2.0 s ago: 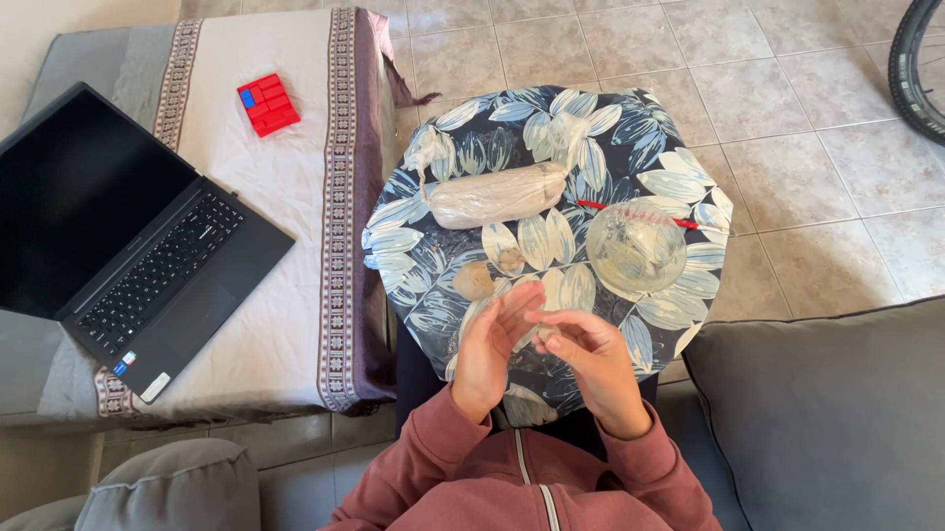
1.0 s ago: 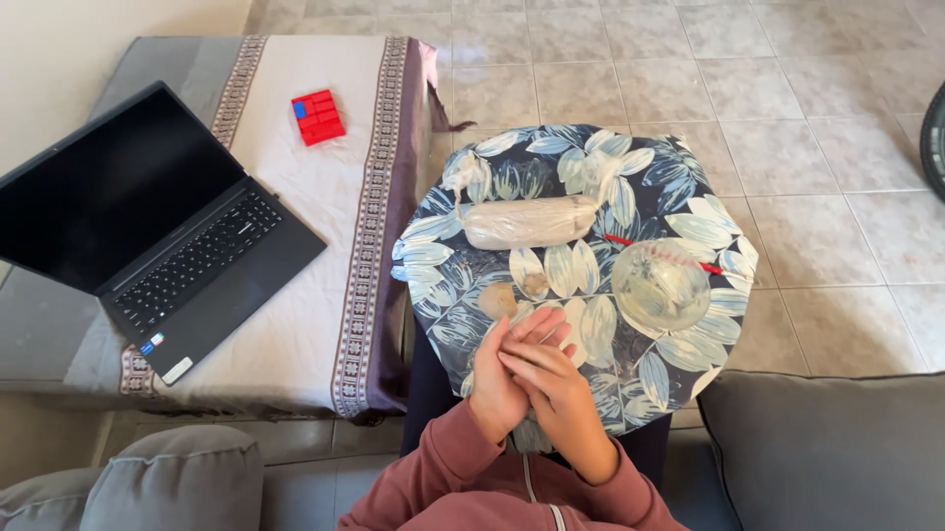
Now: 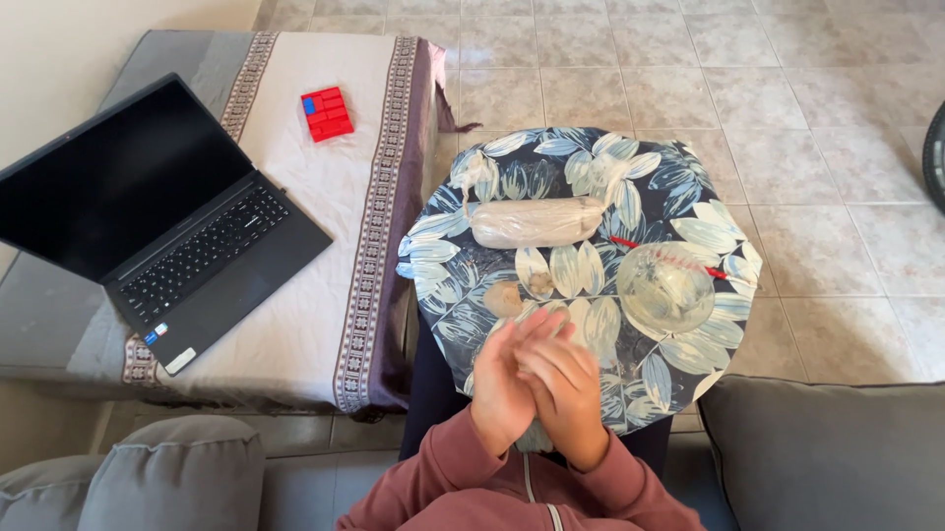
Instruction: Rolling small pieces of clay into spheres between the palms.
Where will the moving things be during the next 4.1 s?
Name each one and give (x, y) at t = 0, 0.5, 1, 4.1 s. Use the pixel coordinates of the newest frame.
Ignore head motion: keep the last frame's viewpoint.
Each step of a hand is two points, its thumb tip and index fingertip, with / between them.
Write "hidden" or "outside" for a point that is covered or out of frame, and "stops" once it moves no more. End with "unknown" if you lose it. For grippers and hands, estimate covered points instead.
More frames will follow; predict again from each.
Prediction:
left hand: (508, 326)/(544, 314) (489, 311)/(545, 307) (567, 336)/(591, 297) (554, 326)/(607, 288)
right hand: (519, 372)/(520, 355) (568, 358)/(562, 318) (538, 424)/(563, 331) (629, 397)/(653, 334)

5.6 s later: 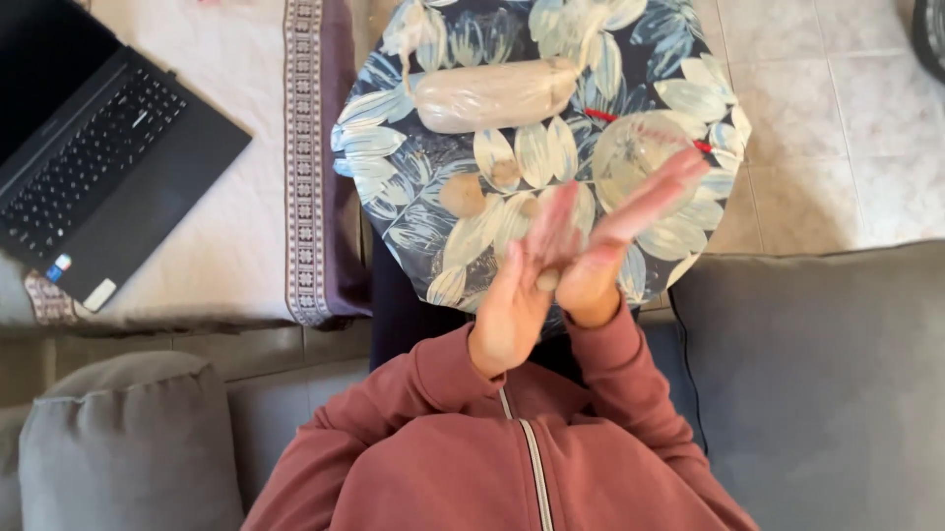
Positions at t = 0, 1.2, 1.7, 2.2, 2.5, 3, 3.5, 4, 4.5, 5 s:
small clay ball: (548, 279) hidden hidden (580, 219) (572, 225) stops
small clay ball: (529, 208) (529, 208) (544, 215) (554, 219) stops
small rounded clay piece: (505, 174) (505, 174) (505, 174) (505, 174) (505, 174) (505, 174) (505, 174) (505, 174) (517, 167) (533, 185)
left hand: (521, 240)/(568, 190) (559, 272)/(578, 268) (553, 230)/(559, 195) (556, 238)/(559, 216) (555, 233)/(560, 215) (558, 222)/(572, 203) (564, 238)/(569, 197) (566, 241)/(566, 185) (530, 192)/(537, 161) (520, 168)/(537, 136)
right hand: (608, 233)/(677, 159) (555, 284)/(564, 263) (566, 236)/(578, 215) (577, 228)/(581, 208) (569, 233)/(574, 217) (569, 235)/(574, 217) (561, 236)/(567, 211) (564, 241)/(584, 191) unknown

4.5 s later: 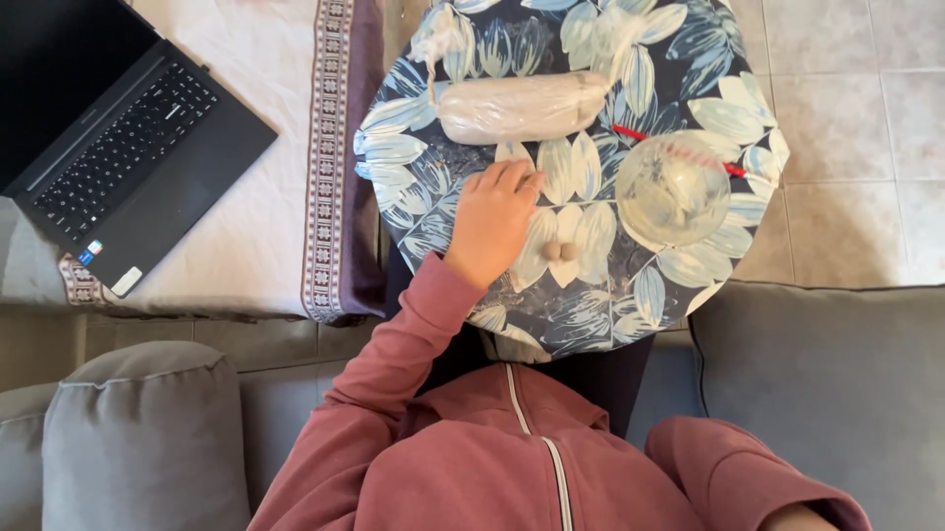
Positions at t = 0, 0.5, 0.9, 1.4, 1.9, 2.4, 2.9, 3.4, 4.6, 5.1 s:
small rounded clay piece: (524, 180) (539, 201) (555, 223) (593, 221) (633, 219) (676, 216) (569, 230) (572, 239) (576, 240) hidden
left hand: (537, 206)/(545, 175) (526, 185)/(544, 154) (544, 236)/(554, 175) (551, 256)/(557, 234) (552, 254)/(557, 239) (519, 198)/(530, 184) (572, 232)/(574, 220) (561, 232)/(574, 233) (571, 259)/(581, 209) (515, 193)/(570, 166)

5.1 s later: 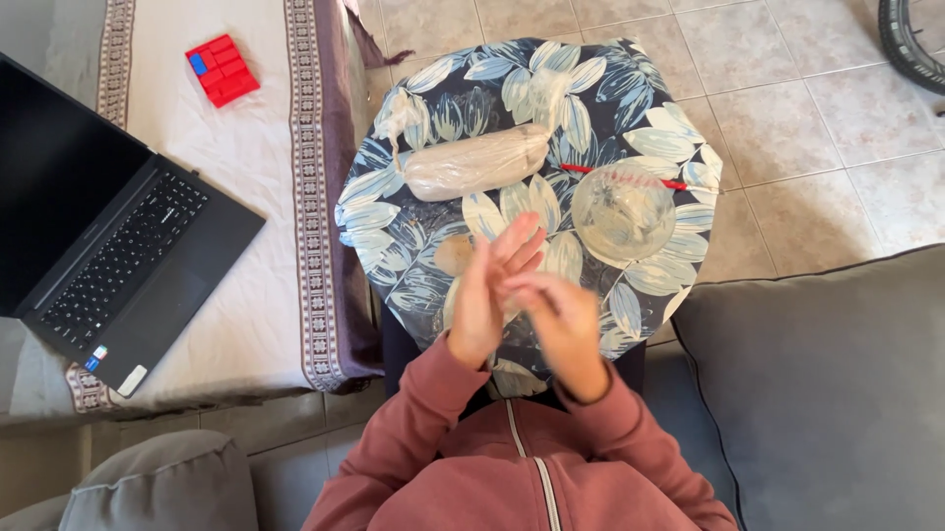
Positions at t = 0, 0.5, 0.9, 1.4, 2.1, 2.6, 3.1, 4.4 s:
small rounded clay piece: hidden hidden hidden (559, 350) (541, 392) hidden hidden hidden
left hand: (481, 241)/(527, 214) (559, 317)/(583, 246) (542, 287)/(564, 227) (543, 305)/(572, 236) (483, 388)/(478, 265) (502, 363)/(497, 236) (537, 329)/(541, 209) (469, 259)/(512, 166)
right hand: (517, 290)/(503, 280) (604, 317)/(630, 235) (600, 365)/(650, 295) (712, 345)/(688, 351) (652, 331)/(669, 368) (653, 440)/(688, 390) (633, 417)/(697, 364) (556, 332)/(606, 260)

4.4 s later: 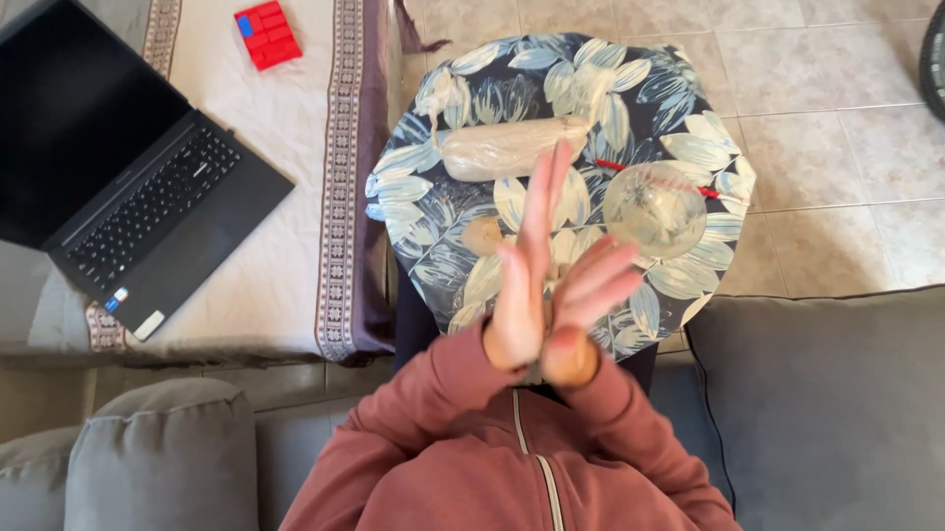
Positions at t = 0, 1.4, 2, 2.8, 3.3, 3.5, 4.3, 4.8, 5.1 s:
small rounded clay piece: hidden (557, 302) (538, 292) (566, 282) (607, 281) (596, 277) (589, 279) stops
left hand: (507, 251)/(557, 159) (537, 246)/(601, 236) (496, 235)/(509, 180) (557, 276)/(563, 262) (570, 281)/(569, 247) (572, 297)/(577, 261) (572, 289)/(567, 252) (567, 288)/(564, 272) (570, 294)/(575, 267)
right hand: (580, 334)/(641, 266) (659, 273)/(697, 201) (524, 315)/(531, 268) (543, 291)/(559, 256) (596, 286)/(605, 269) (590, 285)/(595, 267) (581, 291)/(601, 256) (575, 291)/(585, 268) (574, 294)/(584, 270)

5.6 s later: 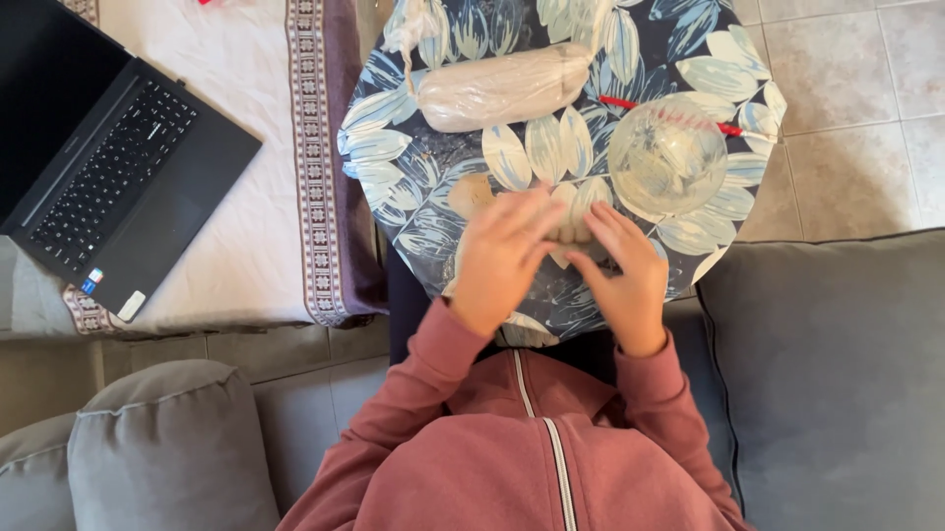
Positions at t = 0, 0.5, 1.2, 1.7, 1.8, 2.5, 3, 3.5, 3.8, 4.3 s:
large clay lump: (470, 196) (526, 232) (542, 243) (541, 239) (538, 236) (539, 250) (543, 261) (491, 198) stops
rough clay chunk: hidden hidden hidden hidden hidden hidden (581, 270) (624, 261) (613, 260) (605, 250)
left hand: (553, 237)/(560, 199) (538, 254)/(532, 206) (558, 268)/(549, 224) (551, 268)/(543, 211) (549, 267)/(538, 207) (538, 279)/(540, 227) (532, 289)/(547, 229) (509, 233)/(503, 175) (552, 254)/(551, 231) (568, 243)/(559, 226)
right hand: (564, 246)/(582, 216) (510, 271)/(546, 195) (552, 258)/(560, 218) (560, 250)/(564, 212) (562, 246)/(564, 210) (542, 275)/(550, 258) (571, 288)/(565, 282) (620, 273)/(605, 239) (584, 263)/(593, 235) (581, 249)/(586, 225)

